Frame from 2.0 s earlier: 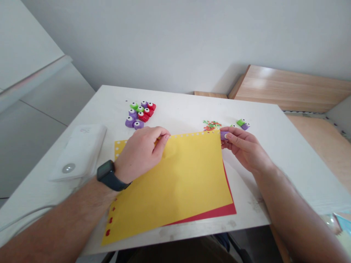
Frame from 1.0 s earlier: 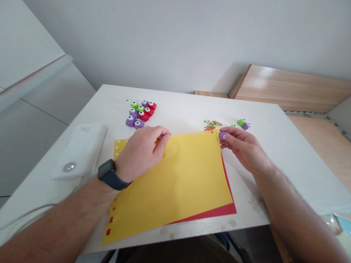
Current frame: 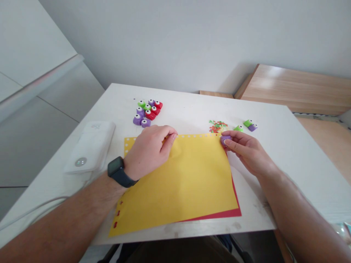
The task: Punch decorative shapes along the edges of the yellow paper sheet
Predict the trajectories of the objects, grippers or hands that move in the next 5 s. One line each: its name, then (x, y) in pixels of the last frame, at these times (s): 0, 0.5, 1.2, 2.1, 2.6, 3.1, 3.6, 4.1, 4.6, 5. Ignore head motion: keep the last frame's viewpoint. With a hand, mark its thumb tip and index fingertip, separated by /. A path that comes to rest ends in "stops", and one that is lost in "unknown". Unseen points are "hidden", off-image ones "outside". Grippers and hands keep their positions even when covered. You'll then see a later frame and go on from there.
purple craft punch: (225, 140) (224, 141) (227, 140) (232, 137) (232, 138) (231, 138) (232, 138) (232, 138) (227, 141) (226, 140)
right hand: (226, 141)/(223, 135) (222, 144)/(220, 137) (228, 139)/(224, 137) (233, 135)/(228, 136) (233, 135)/(229, 135) (233, 137)/(229, 135) (233, 136)/(229, 135) (232, 136)/(228, 135) (227, 141)/(224, 137) (225, 143)/(224, 137)

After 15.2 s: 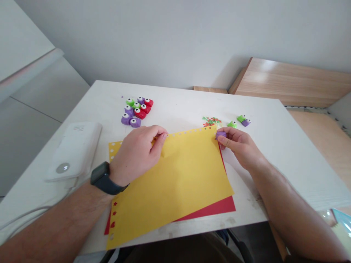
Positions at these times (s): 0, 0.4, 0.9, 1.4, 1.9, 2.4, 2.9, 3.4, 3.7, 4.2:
purple craft punch: (220, 136) (225, 129) (226, 128) (230, 128) (231, 129) (232, 128) (235, 125) (233, 125) (242, 122) (244, 129)
right hand: (218, 138)/(217, 134) (226, 129)/(222, 127) (227, 128)/(224, 128) (227, 129)/(228, 128) (239, 118)/(228, 130) (240, 117)/(229, 130) (230, 124)/(232, 123) (228, 129)/(231, 122) (237, 125)/(242, 117) (244, 131)/(242, 125)

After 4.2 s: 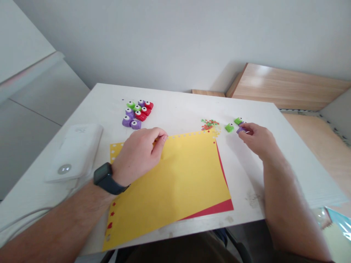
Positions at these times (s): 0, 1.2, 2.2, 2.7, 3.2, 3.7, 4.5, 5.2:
purple craft punch: (135, 125) (135, 125) (156, 109) (225, 130) (223, 136) (220, 139) (219, 142) (219, 143)
right hand: (241, 133)/(239, 127) (166, 127)/(163, 121) (154, 112)/(157, 109) (224, 134)/(228, 126) (222, 138)/(220, 132) (220, 140)/(217, 135) (218, 142)/(215, 139) (216, 145)/(215, 141)

